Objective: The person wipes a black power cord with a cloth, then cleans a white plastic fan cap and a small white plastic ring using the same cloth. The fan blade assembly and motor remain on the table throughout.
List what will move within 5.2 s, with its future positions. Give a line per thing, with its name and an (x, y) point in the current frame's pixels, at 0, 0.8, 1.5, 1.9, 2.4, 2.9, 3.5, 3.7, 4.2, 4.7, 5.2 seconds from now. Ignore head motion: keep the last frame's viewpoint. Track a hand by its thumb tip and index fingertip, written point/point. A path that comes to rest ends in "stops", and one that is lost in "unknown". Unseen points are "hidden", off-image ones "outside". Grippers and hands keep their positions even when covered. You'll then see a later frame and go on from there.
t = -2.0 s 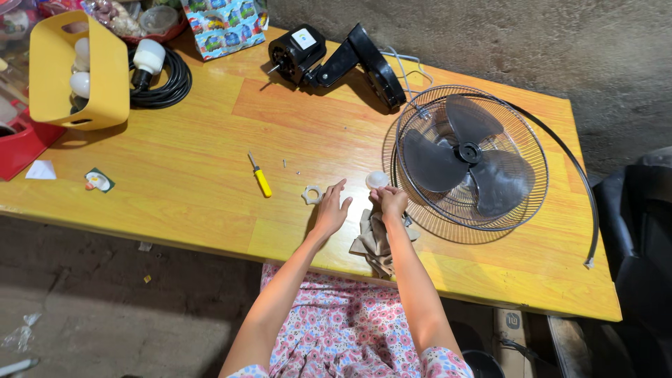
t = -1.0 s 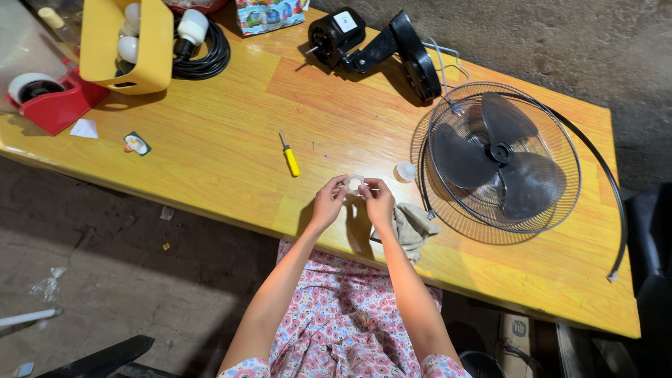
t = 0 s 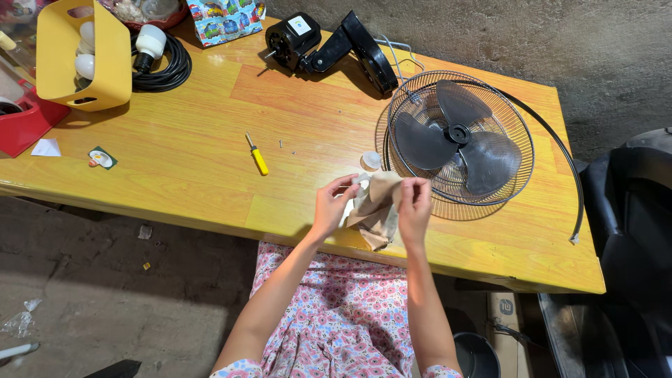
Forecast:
white plastic ring nut: (361, 182) (377, 186) (381, 191) (380, 189) (381, 186) (369, 182) (369, 181) (369, 185) (358, 182) (367, 180) (376, 180)
beige cloth: (376, 210) (376, 214) (379, 215) (379, 218) (379, 219) (369, 221) (369, 221) (374, 220) (360, 219) (372, 222) (368, 223)
left hand: (357, 188)/(358, 177) (376, 198)/(378, 181) (375, 199)/(373, 184) (377, 197)/(375, 182) (376, 196)/(373, 180) (367, 187)/(368, 176) (367, 188)/(366, 178) (365, 186)/(364, 176) (352, 176)/(358, 171) (362, 183)/(370, 174) (366, 188)/(372, 173)
right hand: (405, 183)/(403, 186) (392, 178)/(390, 171) (393, 177)/(400, 171) (389, 181)/(397, 173) (393, 176)/(403, 173) (376, 185)/(383, 176) (375, 184)/(377, 176) (392, 177)/(399, 172) (365, 190)/(363, 180) (384, 188)/(386, 180) (374, 188)/(376, 179)

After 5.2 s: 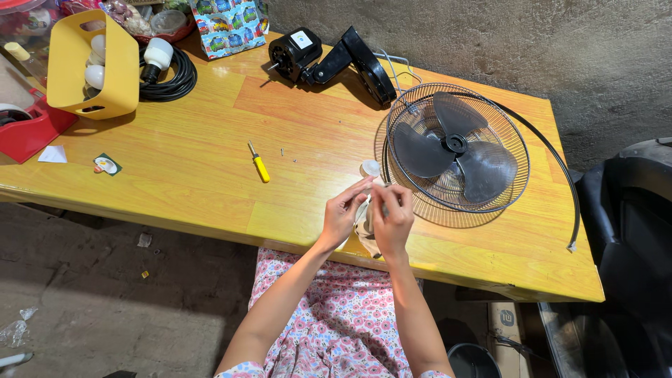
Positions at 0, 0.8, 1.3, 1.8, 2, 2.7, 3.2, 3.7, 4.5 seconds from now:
white plastic ring nut: (373, 186) (366, 189) (364, 187) (363, 186) (365, 189) (368, 184) (370, 190) (370, 191) (362, 195)
left hand: (364, 194)/(370, 180) (356, 187)/(366, 176) (355, 187)/(368, 176) (351, 185)/(364, 176) (351, 184)/(365, 175) (360, 186)/(369, 174) (367, 195)/(374, 178) (366, 200)/(372, 182) (357, 196)/(364, 188)
right hand: (371, 194)/(373, 185) (381, 190)/(386, 184) (365, 198)/(367, 192) (362, 200)/(362, 194) (378, 192)/(384, 185) (378, 193)/(382, 188) stops

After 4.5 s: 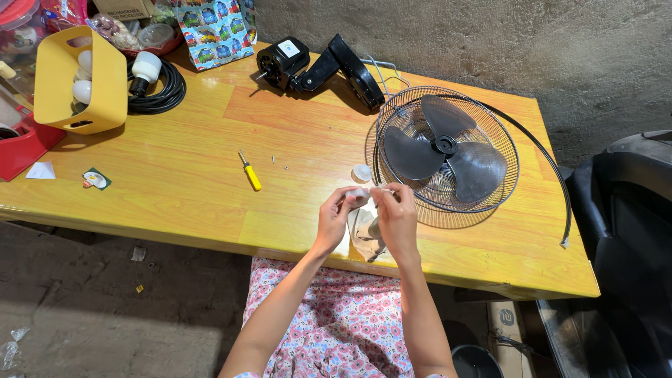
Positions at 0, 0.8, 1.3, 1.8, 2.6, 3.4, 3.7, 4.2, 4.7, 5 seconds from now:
white plastic ring nut: (358, 194) (355, 191) (360, 191) (363, 190) (363, 193) (365, 194) (371, 197) (372, 198) (367, 199) (365, 194)
beige cloth: (365, 229) (358, 226) (365, 227) (367, 225) (368, 224) (368, 223) (371, 223) (371, 228) (381, 223) (366, 218)
left hand: (354, 195)/(360, 188) (353, 192)/(359, 184) (358, 192)/(363, 191) (361, 192)/(363, 188) (360, 196)/(363, 193) (363, 200)/(367, 194) (366, 202)/(370, 197) (372, 205)/(372, 198) (353, 190)/(359, 197) (358, 190)/(371, 183)
right hand: (378, 196)/(374, 187) (364, 198)/(365, 178) (372, 196)/(370, 182) (376, 196)/(371, 175) (371, 192)/(368, 179) (374, 188)/(374, 179) (383, 184)/(380, 177) (381, 185)/(382, 181) (397, 183)/(408, 179) (375, 192)/(375, 181)

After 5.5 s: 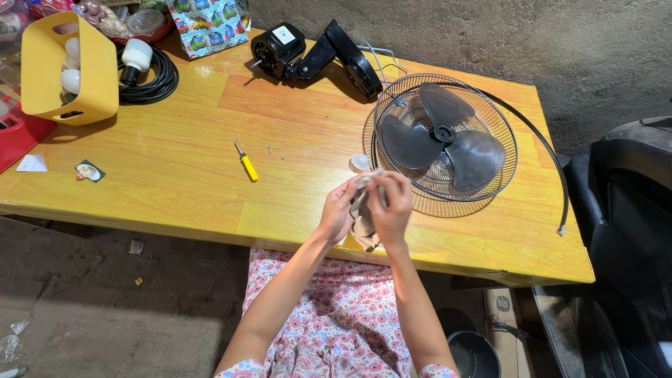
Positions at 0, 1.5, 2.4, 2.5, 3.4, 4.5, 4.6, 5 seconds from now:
left hand: (350, 182)/(366, 173) (355, 180)/(369, 167) (353, 181)/(367, 167) (351, 179)/(367, 166) (348, 173)/(367, 169) (355, 175)/(370, 172) (351, 173)/(368, 170) (362, 175)/(374, 171)
right hand: (372, 185)/(375, 178) (363, 190)/(366, 185) (364, 198)/(364, 189) (367, 199)/(363, 190) (375, 204)/(364, 190) (375, 188)/(381, 183) (381, 188)/(388, 184) (371, 183)/(382, 180)

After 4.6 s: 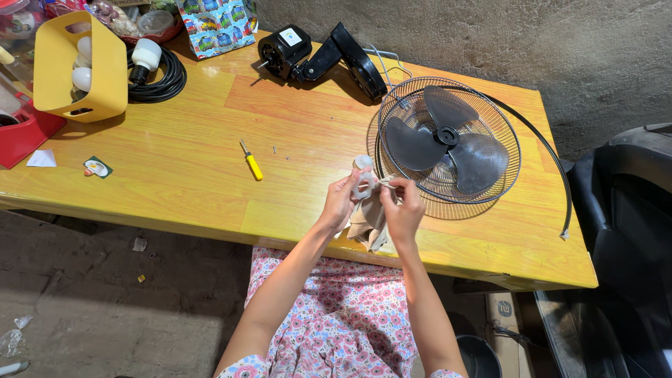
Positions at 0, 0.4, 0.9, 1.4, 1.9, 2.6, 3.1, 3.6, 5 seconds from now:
white plastic ring nut: (363, 186) (369, 181) (371, 182) (377, 177) (374, 177) (370, 176) (361, 170) (369, 180) (376, 180)
left hand: (355, 172)/(371, 170) (365, 174)/(377, 170) (364, 179)/(374, 169) (370, 179)/(380, 169) (367, 180)/(379, 168) (367, 185)/(368, 172) (358, 176)/(360, 165) (366, 188)/(372, 175) (369, 186)/(370, 175)
right hand: (384, 187)/(391, 183) (374, 182)/(385, 179) (373, 186)/(382, 189) (379, 183)/(390, 187) (374, 184)/(380, 186) (378, 180)/(390, 183) (386, 183)/(395, 181) (386, 175)/(394, 177) (391, 174)/(394, 167)

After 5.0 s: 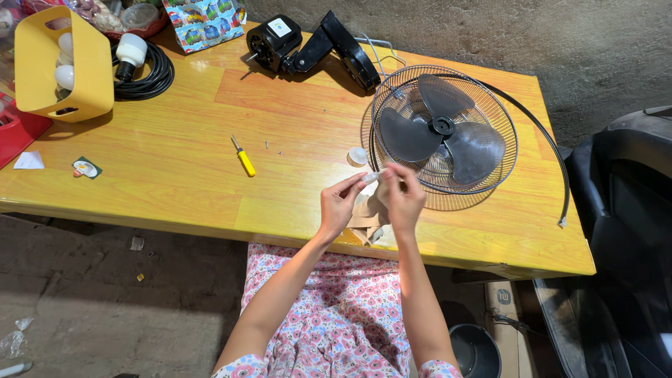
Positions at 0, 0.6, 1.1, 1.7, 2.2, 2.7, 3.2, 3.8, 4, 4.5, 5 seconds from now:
white plastic ring nut: (370, 178) (365, 181) (361, 185) (363, 191) (357, 183) (353, 183) (360, 178) (357, 177) (360, 176) (360, 178) (361, 184)
left hand: (363, 185)/(364, 174) (355, 183)/(361, 174) (354, 177)/(362, 177) (360, 179)/(368, 181) (349, 171)/(358, 169) (346, 172)/(352, 170) (357, 177)/(360, 164) (345, 175)/(351, 166) (349, 174)/(354, 165) (348, 176)/(354, 169) (352, 174)/(356, 179)
right hand: (385, 172)/(387, 165) (386, 172)/(386, 166) (387, 179)/(384, 174) (374, 185)/(379, 172) (366, 191)/(369, 172) (369, 191)/(373, 183) (369, 186)/(375, 167) (379, 183)/(383, 173) (364, 190)/(376, 167) (370, 186)/(374, 175) (375, 185)/(379, 169)

